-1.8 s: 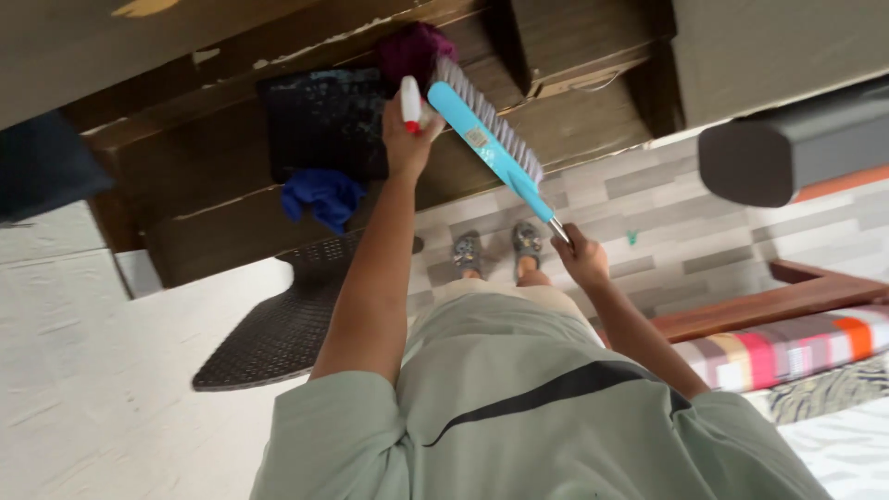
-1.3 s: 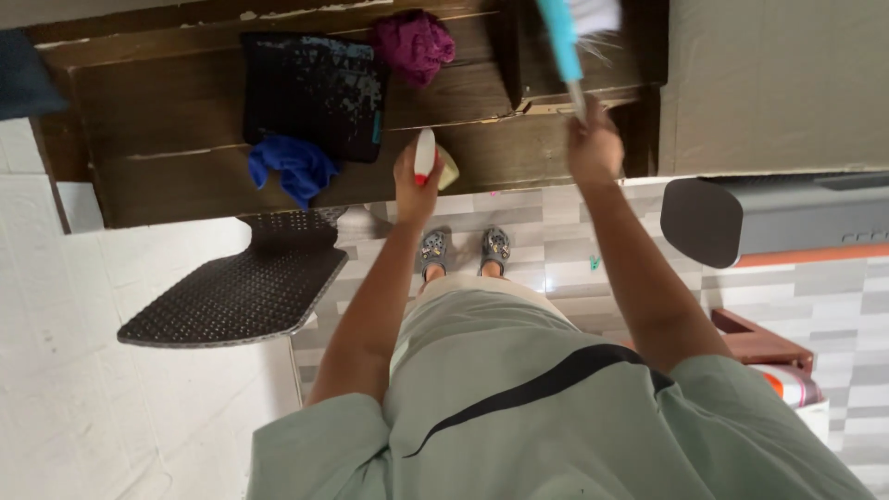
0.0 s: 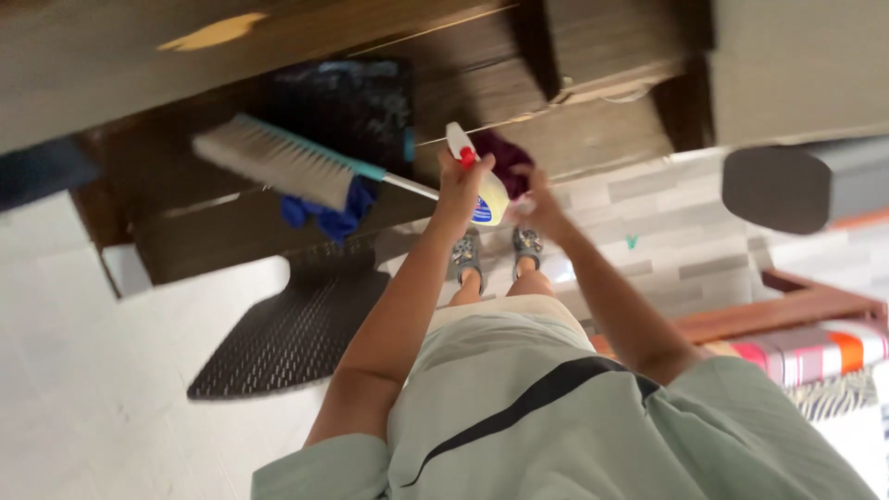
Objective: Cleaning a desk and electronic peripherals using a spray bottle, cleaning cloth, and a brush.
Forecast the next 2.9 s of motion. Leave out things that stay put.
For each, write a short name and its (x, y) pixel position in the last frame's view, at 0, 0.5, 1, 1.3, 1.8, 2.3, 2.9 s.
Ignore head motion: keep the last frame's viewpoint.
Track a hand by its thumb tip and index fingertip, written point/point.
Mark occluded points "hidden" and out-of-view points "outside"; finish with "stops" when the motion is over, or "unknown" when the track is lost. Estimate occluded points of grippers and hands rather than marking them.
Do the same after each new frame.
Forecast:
yellow spray bottle with white and red nozzle: (479, 181) (537, 253) (521, 232) (522, 239) (486, 238) (529, 205) (514, 188)
purple cloth: (506, 162) (487, 293) (555, 259) (664, 149) (486, 173) (664, 143) (634, 49)
left hand: (493, 163)/(472, 156) (556, 219)/(575, 193) (560, 210)/(547, 194) (554, 223)/(549, 198) (504, 220)/(490, 193) (560, 182)/(547, 155) (539, 161)/(524, 133)
right hand: (511, 205)/(518, 165) (553, 258)/(510, 241) (579, 249)/(572, 248) (650, 143)/(683, 126) (467, 195)/(464, 164) (657, 158)/(660, 131) (564, 36)/(584, 33)

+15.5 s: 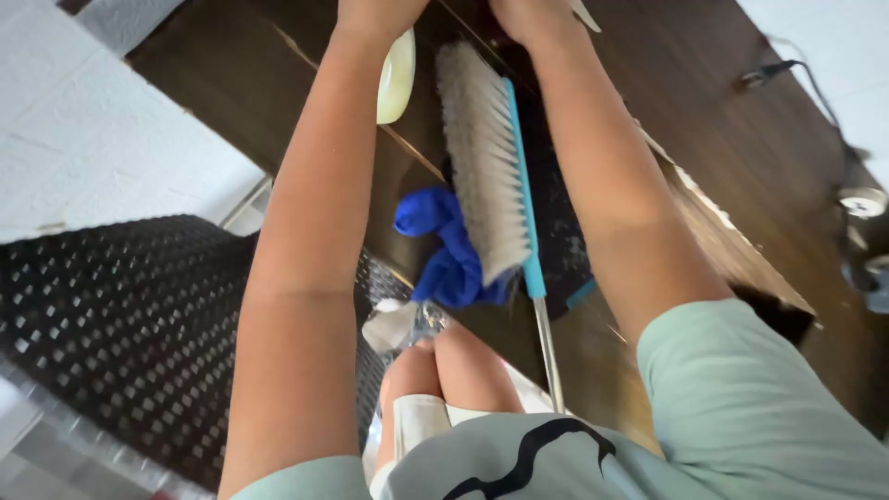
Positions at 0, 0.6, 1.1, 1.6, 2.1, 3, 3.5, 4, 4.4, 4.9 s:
turquoise brush with white bristles: (506, 222) (506, 222) (506, 222) (501, 232) (713, 298) outside stops
yellow spray bottle with white and red nozzle: hidden hidden (444, 281) (498, 380) (701, 445) (679, 403) stops
purple cloth: hidden (678, 131) (744, 324) (678, 401) stops
black laptop sleeve with cartoon eyes: hidden hidden hidden hidden hidden hidden outside outside (268, 252) (443, 442)

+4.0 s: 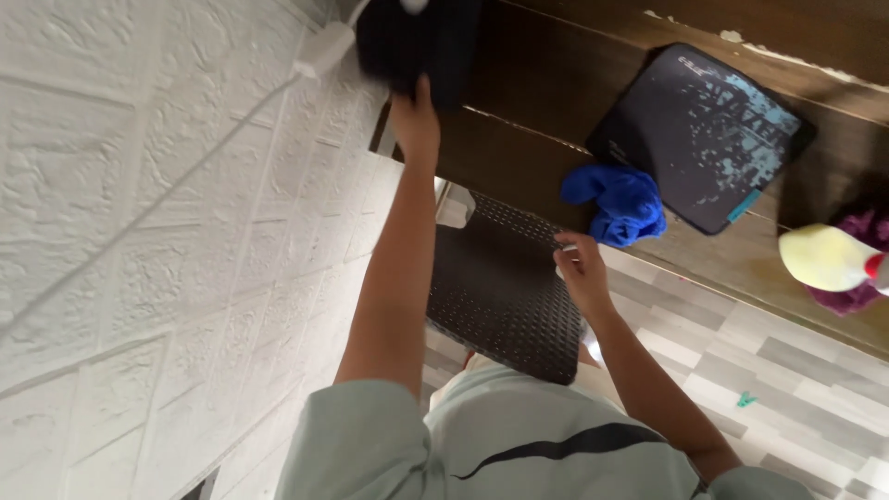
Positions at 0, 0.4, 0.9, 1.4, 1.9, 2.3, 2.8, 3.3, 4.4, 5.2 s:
yellow spray bottle with white and red nozzle: (840, 261) (840, 261) (840, 261) (840, 261) (840, 261) (840, 261) (840, 261) (864, 243) (530, 211) (536, 220)
purple cloth: (853, 264) (853, 264) (853, 264) (853, 264) (853, 264) (853, 264) (853, 264) (853, 264) (602, 183) (470, 78)
blue cloth: (618, 203) (618, 203) (618, 203) (618, 203) (618, 203) (618, 203) (644, 214) (669, 226) (786, 241) (786, 241)
black mouse pad with blue pattern: (702, 137) (702, 137) (702, 137) (702, 137) (702, 137) (702, 137) (720, 137) (742, 158) (686, 121) (686, 121)
black laptop sleeve with cartoon eyes: (420, 49) (494, 222) (569, 267) (628, 377) outside stops
left hand: (426, 80)/(418, 80) (479, 284)/(477, 279) (524, 304)/(546, 274) (732, 403)/(722, 417) (662, 489)/(657, 474) (644, 326)/(658, 306) (661, 237)/(691, 172) (702, 245)/(721, 182) (543, 179)/(518, 171) (530, 192)/(498, 185)
right hand: (558, 253)/(560, 238) (621, 269)/(591, 249) (782, 423)/(767, 373) outside outside (684, 416)/(687, 401) (816, 279)/outside (829, 267)/(877, 247) (608, 197)/(613, 183) (472, 118)/(460, 83)

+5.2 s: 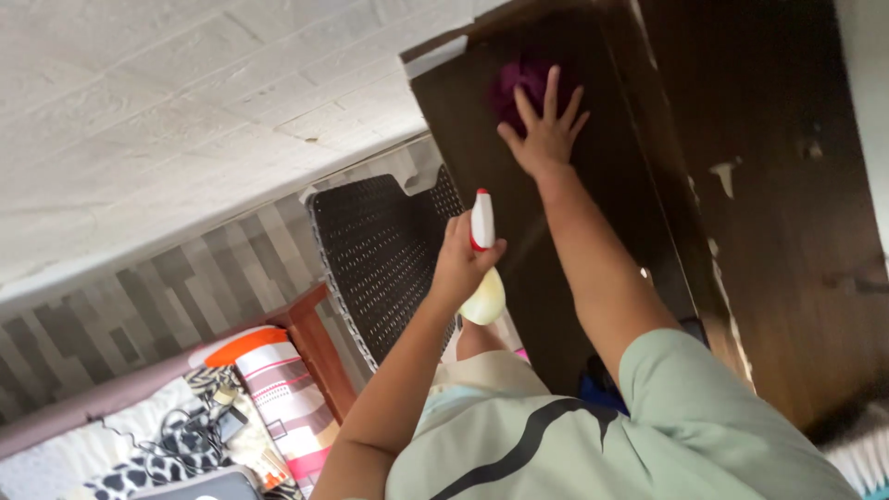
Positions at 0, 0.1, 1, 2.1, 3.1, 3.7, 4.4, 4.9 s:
yellow spray bottle with white and red nozzle: (482, 267) (481, 256) (474, 251) (452, 246) (446, 242) (466, 252) (458, 275) (472, 288)
purple cloth: (528, 92) (532, 59) (599, 217) (556, 49) (460, 133) (593, 99) (490, 154) (546, 287)
left hand: (500, 242)/(479, 211) (499, 235)/(477, 201) (492, 228)/(473, 198) (467, 223)/(444, 193) (460, 216)/(436, 188) (483, 230)/(462, 199) (472, 252)/(451, 221) (492, 272)/(482, 240)
right hand: (502, 128)/(519, 88) (515, 94)/(531, 63) (573, 235)/(597, 217) outside (443, 173)/(442, 149) (556, 128)/(577, 108) (463, 182)/(469, 159) (528, 314)/(544, 295)

